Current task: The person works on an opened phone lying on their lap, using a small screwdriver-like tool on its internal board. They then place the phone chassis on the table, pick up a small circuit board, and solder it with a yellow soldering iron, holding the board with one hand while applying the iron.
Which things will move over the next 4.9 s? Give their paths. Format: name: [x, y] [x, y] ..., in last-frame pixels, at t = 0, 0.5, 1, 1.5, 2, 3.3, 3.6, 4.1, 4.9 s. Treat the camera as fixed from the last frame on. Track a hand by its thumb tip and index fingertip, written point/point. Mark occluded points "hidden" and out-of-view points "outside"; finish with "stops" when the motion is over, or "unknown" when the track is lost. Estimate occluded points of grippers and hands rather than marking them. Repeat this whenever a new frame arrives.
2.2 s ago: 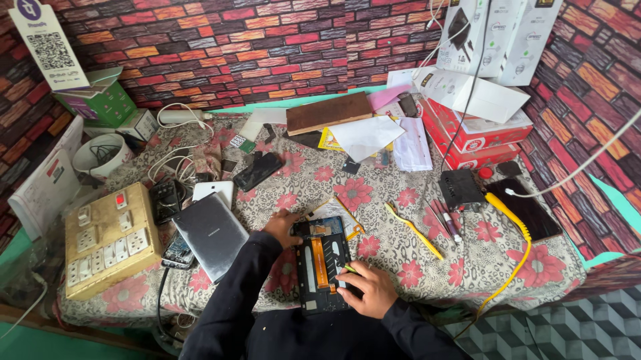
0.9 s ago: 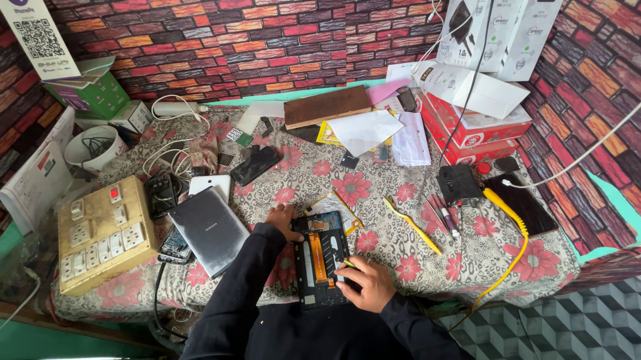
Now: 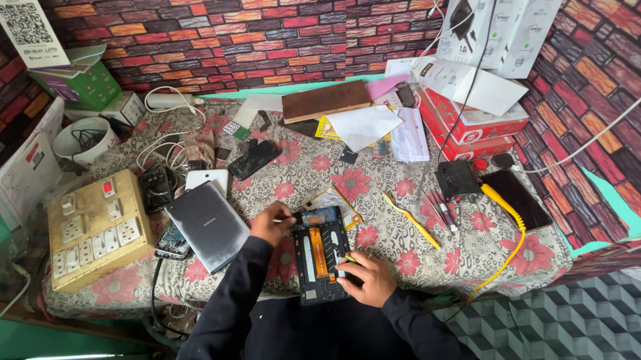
black opened phone chassis with orange flex cable: [322, 256] [311, 251] [264, 227] [249, 216] [245, 223] stops
small blue circuit board: [317, 217] [277, 282] [297, 294] [304, 304] [309, 312] [340, 252] [342, 248] [339, 250] [333, 251]
small green and black screwdriver: [350, 259] [358, 268] [324, 239] [307, 228] [333, 208] [374, 231] [373, 237] [366, 242] [362, 241]
flat silver battery with yellow edges: [337, 205] [337, 205] [337, 205] [337, 205] [325, 197] [306, 195] stops
left hand: [293, 220]/[286, 215] [257, 304]/[252, 306] [279, 315]/[278, 312] [282, 322]/[278, 320] [283, 326]/[281, 322] [324, 265]/[324, 245] [327, 261]/[326, 243] [323, 264]/[323, 247] [321, 265]/[320, 247]
right hand: [339, 281]/[339, 266] [347, 300]/[344, 270] [316, 267]/[317, 246] [295, 254]/[301, 231] [341, 223]/[327, 210] [362, 240]/[383, 220] [362, 242]/[383, 229] [356, 243]/[375, 236] [359, 245]/[377, 238]

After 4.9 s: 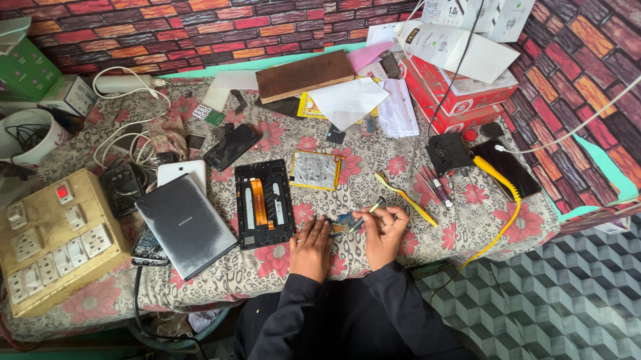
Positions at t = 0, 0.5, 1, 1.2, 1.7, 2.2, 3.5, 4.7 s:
small green and black screwdriver: [369, 212] [340, 218] [325, 222] [321, 226] [309, 223] stops
yellow soldering iron: [488, 168] [488, 168] [488, 168] [488, 168] [488, 168] [493, 175] [406, 206] [397, 211]
left hand: [328, 239]/[326, 222] [328, 241]/[315, 215] [327, 236]/[321, 219] [329, 236]/[325, 222] [323, 231]/[316, 226] [321, 233]/[313, 229] stops
right hand: [365, 216]/[383, 208] [341, 225]/[349, 210] [326, 231]/[332, 209] [320, 237]/[326, 213] [456, 191]/[463, 197] [472, 168]/[479, 160] [399, 197]/[395, 196] [388, 201]/[386, 200]

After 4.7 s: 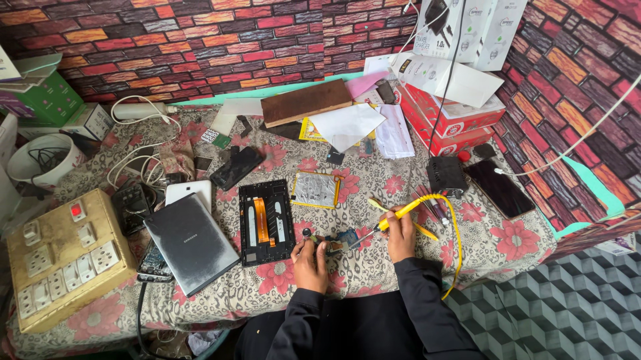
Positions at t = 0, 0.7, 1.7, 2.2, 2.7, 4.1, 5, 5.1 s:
small green and black screwdriver: [309, 236] [313, 238] [317, 237] [318, 237] [318, 237] [308, 221] stops
left hand: [323, 244]/[320, 246] [326, 246]/[323, 247] [329, 246]/[326, 246] [329, 246]/[327, 246] [328, 246]/[326, 246] [324, 232]/[321, 235] stops
right hand: [391, 214]/[389, 214] [395, 214]/[393, 213] [397, 212]/[395, 212] [394, 211]/[392, 211] [390, 211]/[387, 211] [384, 197]/[382, 197] stops

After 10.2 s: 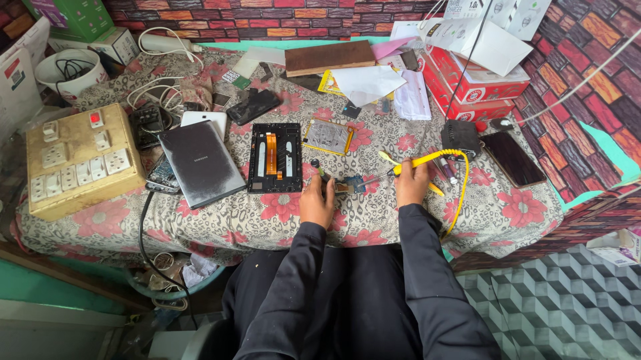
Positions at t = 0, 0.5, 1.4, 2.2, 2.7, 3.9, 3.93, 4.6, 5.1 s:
yellow soldering iron: [411, 164] [405, 162] [390, 163] [387, 166] [387, 165] [392, 165] stops
right hand: [407, 157]/[406, 159] [401, 155]/[401, 158] [384, 162]/[382, 161] [381, 164]/[379, 162] [381, 164]/[380, 162] [387, 163]/[384, 163] [387, 163]/[384, 163] [389, 161]/[386, 162] [392, 161]/[389, 162]

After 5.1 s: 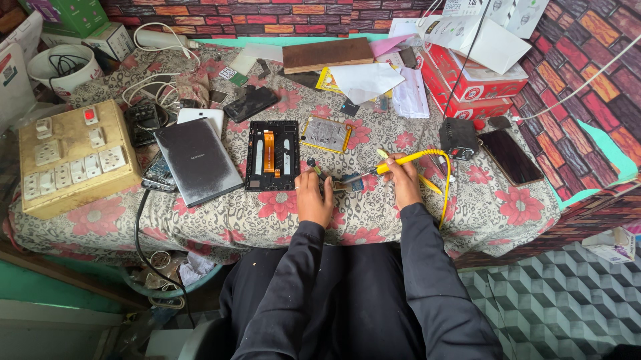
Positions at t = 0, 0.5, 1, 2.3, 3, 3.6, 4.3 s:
right hand: [390, 159]/[387, 160] [392, 161]/[389, 161] [387, 164]/[386, 163] [379, 170]/[376, 171] [387, 164]/[385, 163] stops

